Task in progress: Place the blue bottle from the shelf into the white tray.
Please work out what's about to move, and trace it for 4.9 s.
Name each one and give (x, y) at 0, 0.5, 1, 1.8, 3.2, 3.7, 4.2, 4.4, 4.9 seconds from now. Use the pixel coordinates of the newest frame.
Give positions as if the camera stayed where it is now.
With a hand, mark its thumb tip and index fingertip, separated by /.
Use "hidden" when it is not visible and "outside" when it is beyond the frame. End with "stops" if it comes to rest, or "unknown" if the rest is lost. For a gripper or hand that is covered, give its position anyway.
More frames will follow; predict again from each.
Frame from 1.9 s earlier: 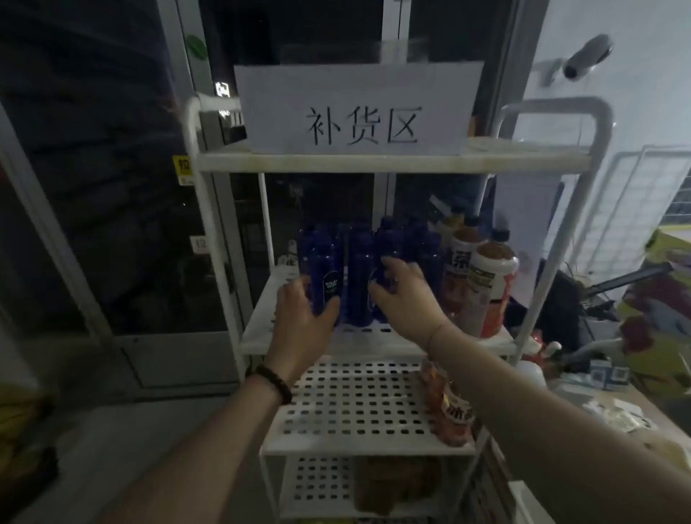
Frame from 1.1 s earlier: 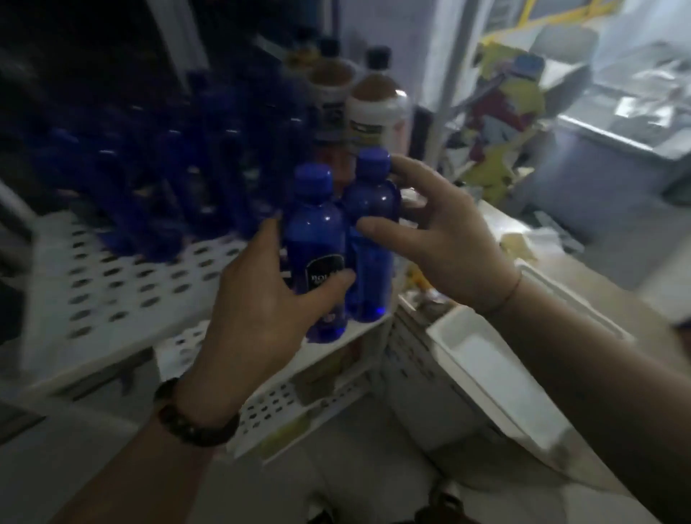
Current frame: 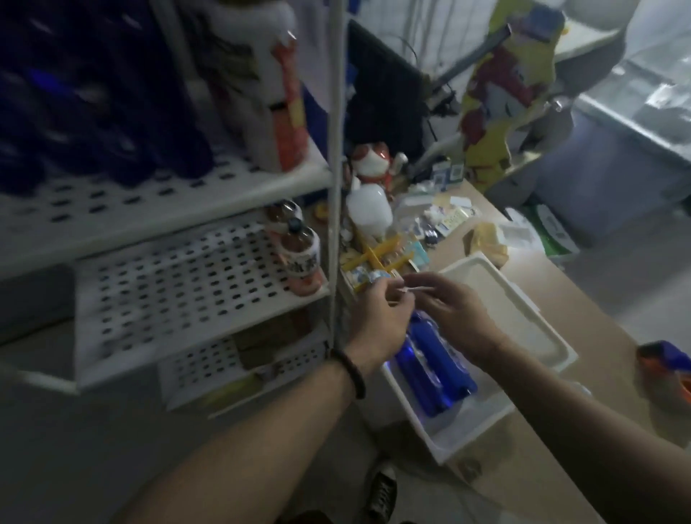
blue bottle: hidden outside outside (423, 293) hidden hidden hidden hidden hidden
blue bottle: (97, 52) (97, 52) (81, 54) (473, 281) hidden hidden hidden hidden hidden
blue bottle: hidden outside outside outside outside outside (122, 196) (350, 295) (418, 361)
blue bottle: hidden (65, 86) (65, 86) (65, 86) (65, 86) (61, 82) (276, 216) (411, 286) (450, 346)
left hand: (410, 291)/(408, 282) outside outside (440, 287)/(413, 258) outside outside (190, 220)/(111, 123) (380, 297)/(346, 238) (438, 340)/(398, 323)
right hand: (416, 296)/(405, 282) (34, 61)/(16, 4) (67, 64)/outside (458, 274)/(472, 233) outside outside (234, 224)/(260, 129) (393, 287)/(413, 232) (446, 329)/(453, 300)

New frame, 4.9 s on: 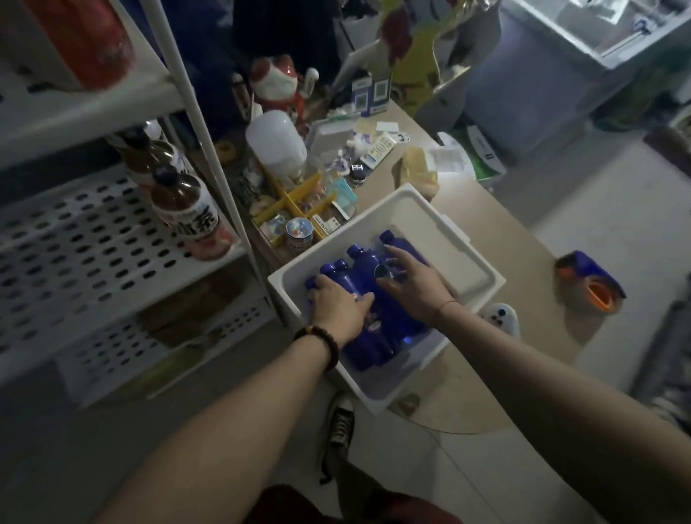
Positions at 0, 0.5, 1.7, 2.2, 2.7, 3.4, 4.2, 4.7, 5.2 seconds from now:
blue bottle: (351, 319) (308, 346) hidden hidden hidden hidden hidden hidden hidden
blue bottle: hidden hidden hidden (338, 259) (366, 315) hidden hidden hidden hidden
blue bottle: outside outside outside (401, 247) (412, 282) hidden hidden hidden hidden
blue bottle: hidden hidden hidden hidden hidden hidden hidden (244, 258) (364, 304)
blue bottle: hidden hidden hidden hidden hidden hidden hidden (339, 207) (404, 275)
left hand: (371, 292)/(328, 279) (180, 195)/(163, 176) unknown
right hand: (379, 279)/(385, 245) (232, 213)/(225, 174) unknown

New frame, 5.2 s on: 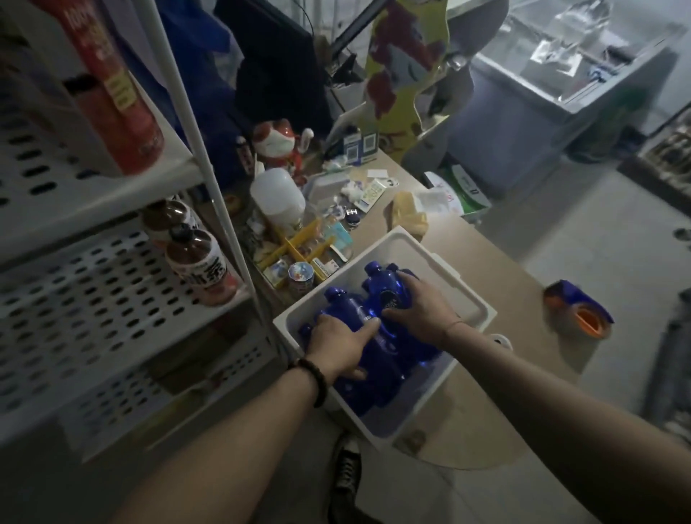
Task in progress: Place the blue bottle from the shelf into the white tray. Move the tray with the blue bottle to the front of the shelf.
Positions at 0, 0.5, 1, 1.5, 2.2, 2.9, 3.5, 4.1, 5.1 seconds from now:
blue bottle: outside outside outside outside (368, 312) (391, 325) (397, 323) stops
blue bottle: outside outside outside outside (408, 280) (414, 300) (420, 302) stops
left hand: (378, 319)/(346, 334) (236, 275)/(232, 271) outside outside (394, 311)/(377, 295) (408, 299)/(404, 300) (309, 327)/(323, 329) (276, 347)/(315, 366) (381, 418)/(396, 431)
right hand: (381, 312)/(393, 274) (259, 265)/(252, 226) outside outside (399, 285)/(412, 235) (427, 294)/(416, 279) (438, 259)/(437, 261) (465, 240)/(450, 273) outside

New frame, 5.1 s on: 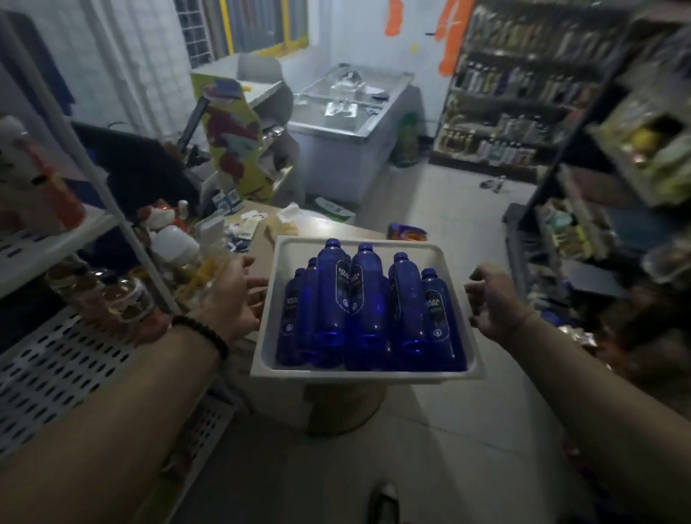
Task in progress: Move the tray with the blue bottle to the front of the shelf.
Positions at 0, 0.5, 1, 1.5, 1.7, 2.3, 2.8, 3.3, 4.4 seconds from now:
left hand: (257, 258)/(278, 277) (447, 278)/(450, 301) (538, 253)/(535, 275) (520, 169)/(529, 185) (518, 143)/(525, 159) (497, 103)/(503, 110) (466, 72)/(474, 73) (453, 64)/(456, 64) (454, 122)/(455, 127)
right hand: (469, 274)/(468, 285) outside outside (680, 201)/(686, 203) (659, 168)/(663, 169) (586, 111)/(591, 108) (527, 84)/(528, 82) (502, 74)/(503, 72) (488, 131)/(487, 131)

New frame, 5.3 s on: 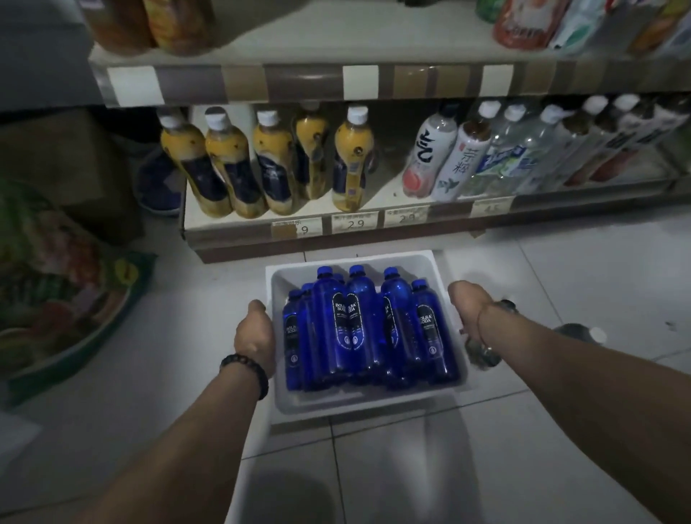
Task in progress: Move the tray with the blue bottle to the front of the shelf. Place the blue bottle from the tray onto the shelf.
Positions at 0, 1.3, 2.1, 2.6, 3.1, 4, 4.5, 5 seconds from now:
blue bottle: (335, 324) (344, 323) (344, 279) outside outside outside outside outside
blue bottle: (366, 322) (374, 319) (379, 278) outside outside outside stops
left hand: (262, 305)/(283, 321) (347, 314)/(338, 318) (360, 292)/(347, 268) outside outside outside (344, 241)/(340, 246) (342, 319)/(307, 324)
right hand: (454, 297)/(448, 300) (375, 299)/(379, 292) (364, 266)/(367, 252) outside outside outside (378, 242)/(376, 243) (380, 318)/(417, 297)

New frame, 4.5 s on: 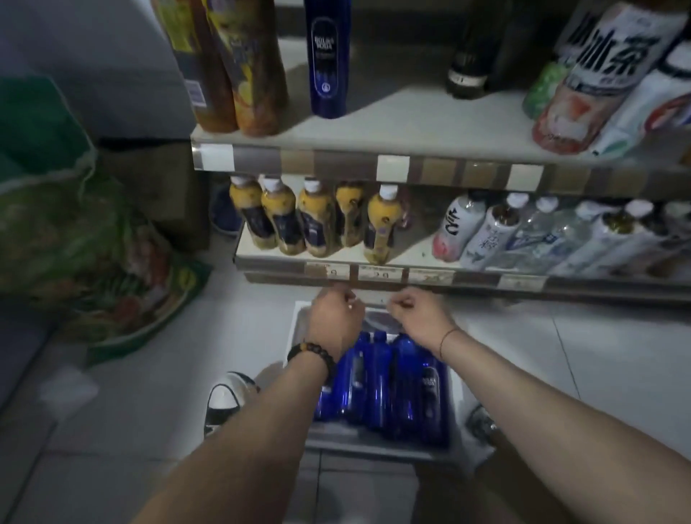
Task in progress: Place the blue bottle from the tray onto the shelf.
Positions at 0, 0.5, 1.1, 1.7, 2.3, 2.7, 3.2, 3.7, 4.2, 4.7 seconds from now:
blue bottle: (327, 394) (324, 376) (350, 226) (312, 45) (321, 59) (325, 67) (328, 57) (322, 90) stops
blue bottle: (351, 380) (351, 380) (351, 380) (351, 380) (351, 380) (351, 380) (351, 380) (351, 380) (355, 360) (370, 332)
blue bottle: (405, 387) (405, 387) (405, 387) (405, 387) (405, 387) (405, 387) (405, 387) (405, 387) (427, 384) (434, 340)
blue bottle: (433, 398) (432, 390) (404, 292) (374, 24) (376, 27) (377, 31) (371, 47) stops
left hand: (355, 300)/(352, 302) (347, 365)/(317, 360) (372, 240)/(362, 207) (340, 51)/(314, 18) (336, 59)/(310, 30) (339, 54)/(311, 29) (343, 58)/(310, 31) (358, 253)/(342, 246) (363, 371)/(343, 355) (384, 346)/(362, 322)
right hand: (388, 305)/(387, 305) (380, 373)/(423, 361) (392, 312)/(398, 281) (353, 39)/(371, 24) (367, 30)/(373, 24) (361, 29)/(365, 30) (367, 22)/(377, 43) (386, 242)/(392, 229) (423, 372)/(438, 347) (411, 333)/(433, 316)

